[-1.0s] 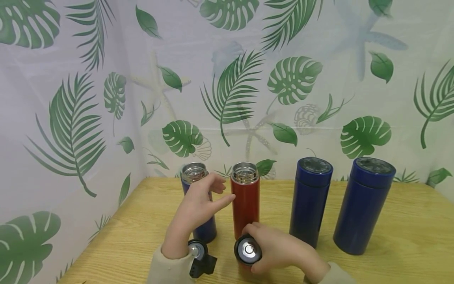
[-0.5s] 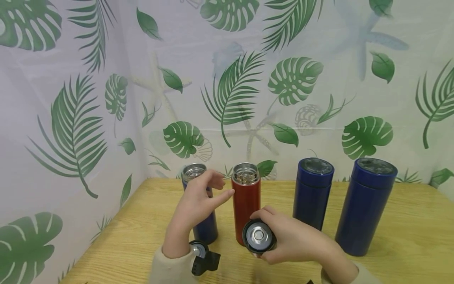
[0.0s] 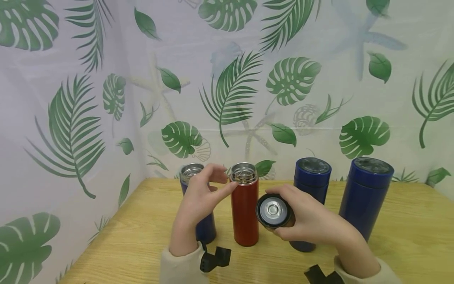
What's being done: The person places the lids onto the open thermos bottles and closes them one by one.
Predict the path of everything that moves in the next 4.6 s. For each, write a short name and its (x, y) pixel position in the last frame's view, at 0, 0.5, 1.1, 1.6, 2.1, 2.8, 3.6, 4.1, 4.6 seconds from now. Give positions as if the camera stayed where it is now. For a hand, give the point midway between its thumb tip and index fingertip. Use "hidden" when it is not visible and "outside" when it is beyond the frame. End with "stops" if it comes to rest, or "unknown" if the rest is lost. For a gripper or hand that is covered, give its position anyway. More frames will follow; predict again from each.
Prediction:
red thermos lid with steel top: (275, 212) (286, 194) (293, 178) (297, 176) (299, 175) (302, 173) (298, 175) (294, 177) (290, 184)
red thermos bottle: (245, 207) (245, 207) (245, 207) (246, 208) (246, 208) (253, 216) (268, 230) (278, 240) (279, 244)
left hand: (238, 175) (243, 171) (247, 169) (251, 175) (251, 176) (260, 187) (275, 196) (282, 205) (284, 206)
right hand: (271, 205) (284, 187) (294, 173) (295, 169) (300, 171) (300, 169) (300, 171) (296, 173) (290, 178)

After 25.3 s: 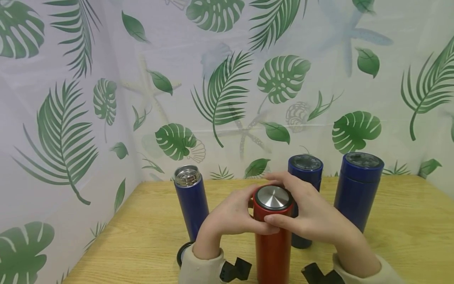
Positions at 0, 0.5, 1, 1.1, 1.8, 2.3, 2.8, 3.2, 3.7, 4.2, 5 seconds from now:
red thermos lid with steel top: (273, 203) (272, 203) (272, 204) (273, 204) (271, 204) (272, 201) (272, 195) (271, 194) (255, 182) (245, 175) (243, 172)
red thermos bottle: (273, 246) (273, 247) (273, 247) (273, 247) (272, 247) (271, 244) (270, 240) (268, 236) (256, 220) (247, 208) (246, 208)
left hand: (279, 204) (279, 206) (279, 205) (278, 205) (279, 206) (279, 204) (278, 199) (275, 196) (262, 184) (253, 177) (250, 174)
right hand: (268, 193) (267, 193) (268, 193) (268, 193) (269, 194) (268, 192) (268, 187) (268, 186) (273, 179) stops

